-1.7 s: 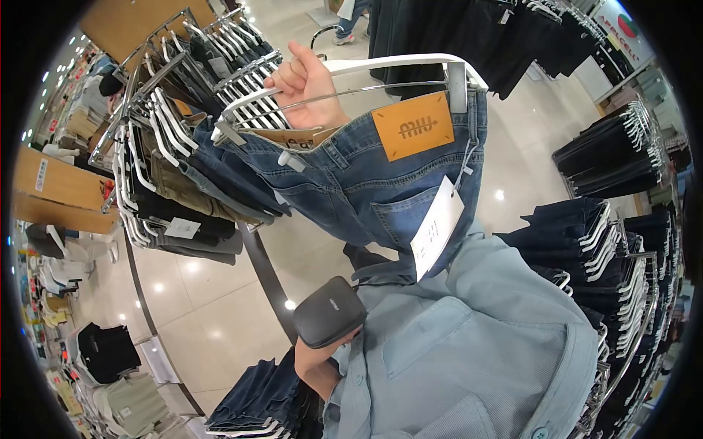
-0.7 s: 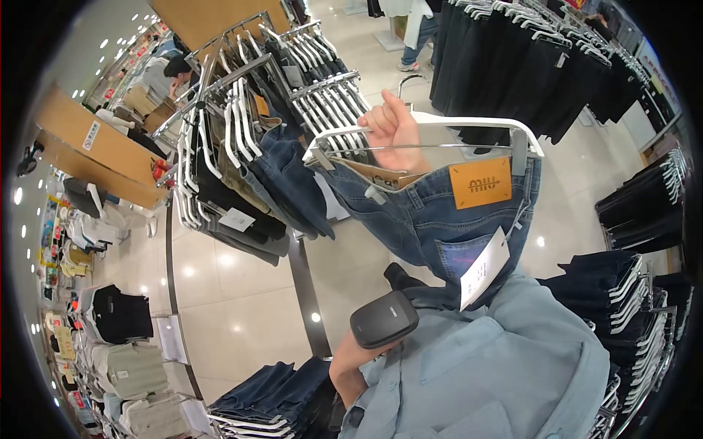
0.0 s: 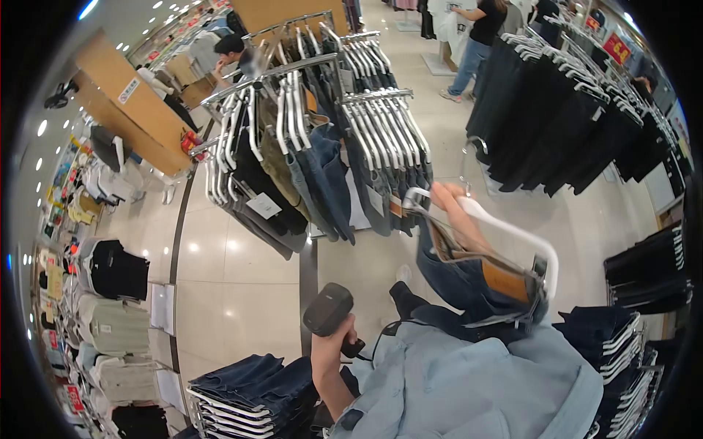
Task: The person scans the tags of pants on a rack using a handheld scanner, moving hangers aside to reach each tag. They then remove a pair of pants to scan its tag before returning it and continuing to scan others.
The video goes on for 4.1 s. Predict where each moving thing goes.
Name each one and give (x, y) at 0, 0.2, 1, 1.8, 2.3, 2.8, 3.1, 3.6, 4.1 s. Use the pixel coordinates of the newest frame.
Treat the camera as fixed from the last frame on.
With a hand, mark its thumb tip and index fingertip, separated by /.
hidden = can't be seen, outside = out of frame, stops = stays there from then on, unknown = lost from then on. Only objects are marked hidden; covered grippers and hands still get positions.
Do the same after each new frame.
black handheld barcode scanner: (328, 311) (306, 313) (300, 317) (284, 293) (277, 254) (273, 251) (275, 240) (279, 235) (282, 230)
blue denim shorts with tan patch on white hanger: (478, 274) (470, 273) (432, 224) (355, 177) (325, 142) (318, 133) (319, 126) (309, 106) (343, 144)
left hand: (354, 318)/(350, 318) (330, 315)/(327, 315) (321, 317)/(320, 317) (303, 293)/(304, 293) (295, 250)/(296, 253) (290, 242)/(290, 247) (292, 232)/(291, 237) (297, 226)/(296, 230) (298, 224)/(298, 227)
right hand: (437, 185)/(447, 207) (454, 185)/(475, 201) (460, 211)/(463, 217) (340, 127)/(338, 132) (309, 86)/(310, 91) (305, 88)/(304, 98) (302, 93)/(316, 100) (320, 134)/(321, 112) (343, 181)/(348, 164)

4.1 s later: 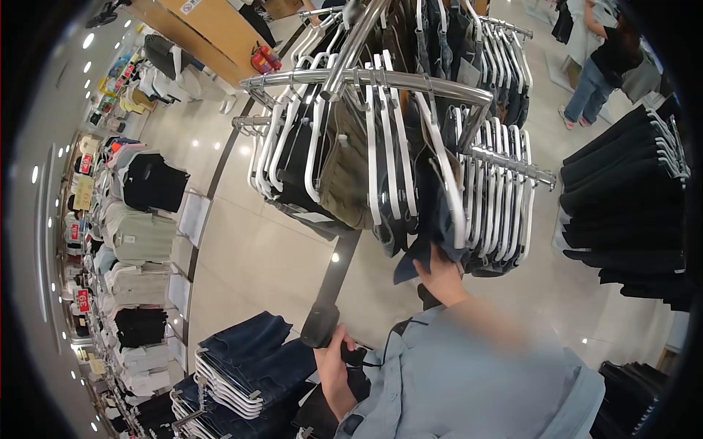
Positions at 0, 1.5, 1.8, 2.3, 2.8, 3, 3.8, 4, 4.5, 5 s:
black handheld barcode scanner: (321, 327) (341, 289) (330, 309) (306, 359) (299, 359) (290, 371) outside outside outside (309, 433)
blue denim shorts with tan patch on white hanger: (437, 209) (432, 200) (422, 219) (401, 224) (387, 212) (361, 252) hidden hidden hidden hidden
left hand: (341, 325)/(341, 328) (363, 292)/(361, 296) (349, 312)/(344, 308) (319, 358)/(318, 354) (308, 363)/(307, 356) (298, 375)/(297, 365) outside outside outside (298, 426)/(301, 424)
right hand: (416, 262)/(432, 238) (420, 261)/(430, 259) (407, 255)/(412, 245) (377, 270)/(384, 261) (377, 255)/(383, 248) (338, 296)/(343, 289) (231, 382)/(232, 365) (223, 385)/(229, 369) (217, 386)/(225, 372) (227, 376)/(225, 373)

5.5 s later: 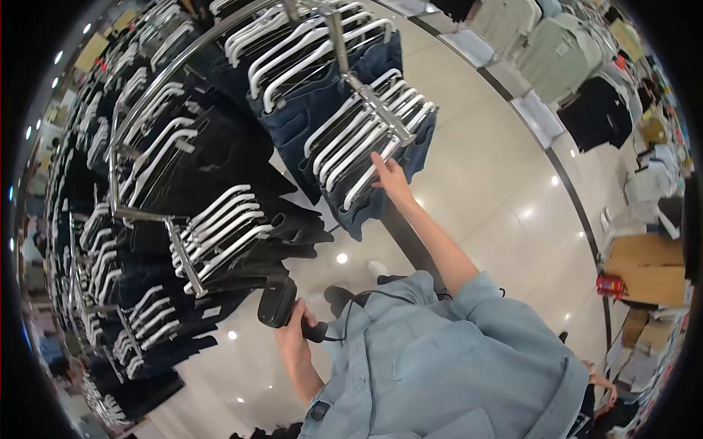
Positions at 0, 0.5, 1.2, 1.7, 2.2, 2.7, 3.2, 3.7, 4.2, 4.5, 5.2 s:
black handheld barcode scanner: (278, 302) (289, 293) (291, 298) (288, 293) (289, 297) (292, 313) (296, 311) (305, 301) (325, 287) (318, 287) (235, 364)
blue denim shorts with green patch on white hanger: (384, 176) (390, 177) (385, 177) (385, 176) (383, 177) (383, 180) (401, 178) (490, 189) (520, 199) (499, 220) (327, 295)
left hand: (302, 300)/(301, 304) (313, 294)/(311, 295) (314, 298)/(312, 300) (311, 295)/(309, 295) (312, 297)/(309, 298) (314, 311)/(313, 314) (319, 310)/(319, 313) (327, 300)/(327, 303) (348, 292)/(345, 293) (341, 294)/(338, 295) (252, 367)/(252, 364)
right hand: (374, 154)/(374, 164) (377, 157)/(378, 165) (390, 143)/(385, 147) (389, 143)/(387, 152) (385, 143)/(381, 153) (387, 143)/(380, 152) (418, 143)/(408, 155) (564, 142)/(555, 165) (605, 172)/(599, 196) (584, 161)/(566, 183) (318, 316)/(312, 321)

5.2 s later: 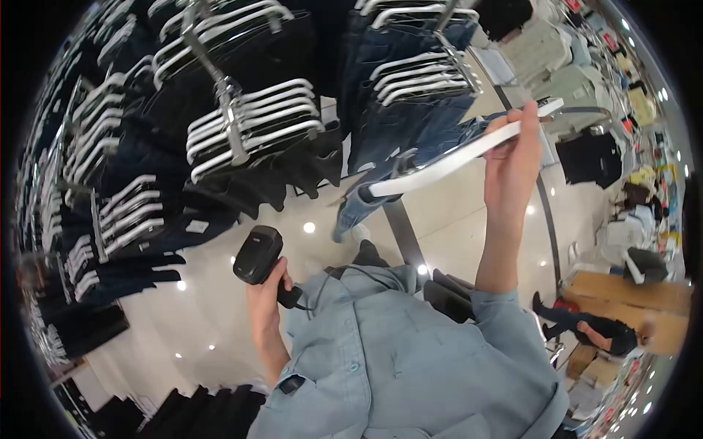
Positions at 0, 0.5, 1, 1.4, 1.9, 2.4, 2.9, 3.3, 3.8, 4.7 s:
black handheld barcode scanner: (258, 256) (223, 310) (276, 308) (276, 286) (274, 262) (312, 263) (328, 266) (338, 267) (293, 282) (293, 312)
blue denim shorts with green patch on white hanger: (423, 170) (365, 252) (346, 262) (351, 264) (371, 236) (377, 223) (369, 253) (357, 272) (357, 268) (356, 281)
left hand: (283, 261)/(281, 260) (243, 316)/(243, 314) (299, 338)/(280, 301) (295, 317)/(290, 298) (289, 287)/(286, 270) (320, 291)/(317, 254) (330, 284)/(329, 273) (334, 292)/(331, 273) (290, 307)/(290, 292) (289, 333)/(289, 320)
right hand: (533, 105)/(507, 122) (495, 112)/(495, 146) (445, 138)/(453, 185) (469, 160)/(466, 209) (485, 147)/(483, 183) (513, 146)/(498, 186) (506, 188)/(491, 229) (480, 212)/(467, 255) (488, 219)/(469, 259) (498, 239)/(475, 277)

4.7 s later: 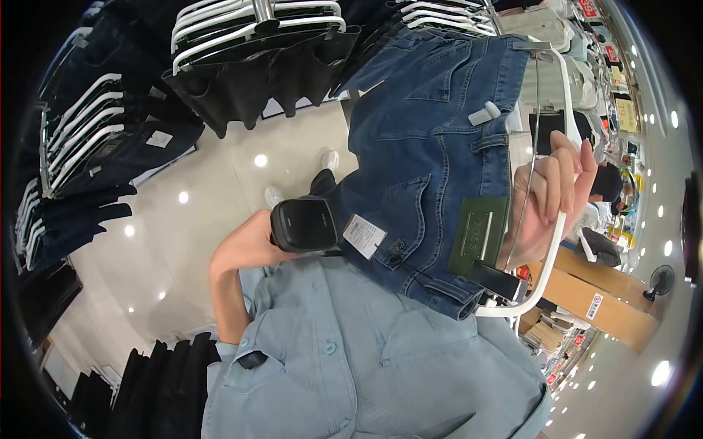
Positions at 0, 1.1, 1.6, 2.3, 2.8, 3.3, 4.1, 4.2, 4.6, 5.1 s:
black handheld barcode scanner: (304, 225) (337, 177) (352, 116) (373, 76) (387, 75) (379, 90) (258, 169) (231, 198) (174, 305) (159, 331)
blue denim shorts with green patch on white hanger: (434, 170) (436, 142) (416, 123) (410, 89) (407, 67) (416, 74) stops
left hand: (298, 254)/(297, 236) (340, 206)/(341, 193) (365, 146)/(361, 141) (388, 98)/(384, 98) (405, 94)/(402, 94) (398, 104)/(388, 107) (276, 200)/(265, 185) (254, 224)/(237, 205) (193, 306)/(184, 299) (167, 324)/(168, 325)
right hand: (591, 147)/(581, 172) (560, 125)/(548, 133) (518, 94)/(507, 105) (490, 46)/(480, 50) (476, 28)/(461, 31) (435, 47)/(427, 52) (234, 107)/(264, 117) (192, 141)/(222, 144) (125, 286)/(144, 274) (117, 320)/(134, 310)

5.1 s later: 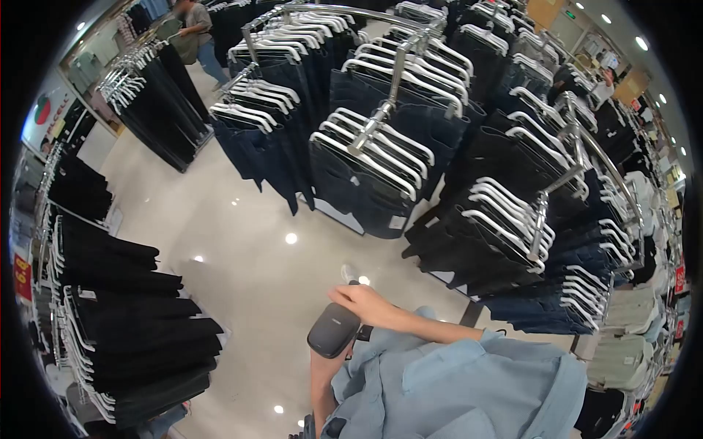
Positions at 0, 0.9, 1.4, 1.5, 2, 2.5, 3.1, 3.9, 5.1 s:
black handheld barcode scanner: (334, 330) (275, 220) (276, 198) (275, 190) (207, 198) (165, 215) (151, 192) (182, 131) (169, 124)
left hand: (352, 336)/(349, 337) (295, 220)/(295, 226) (291, 200)/(291, 208) (288, 194)/(287, 199) (215, 205)/(215, 205) (173, 224)/(172, 223) (159, 196)/(158, 195) (186, 138)/(186, 136) (166, 134)/(168, 132)
right hand: (330, 292)/(341, 302) (270, 180)/(281, 192) (280, 160)/(288, 176) (280, 153)/(289, 169) (209, 167)/(220, 183) (196, 139)/(205, 148) (227, 87)/(226, 97) (235, 75)/(241, 76) (216, 84)/(231, 68)

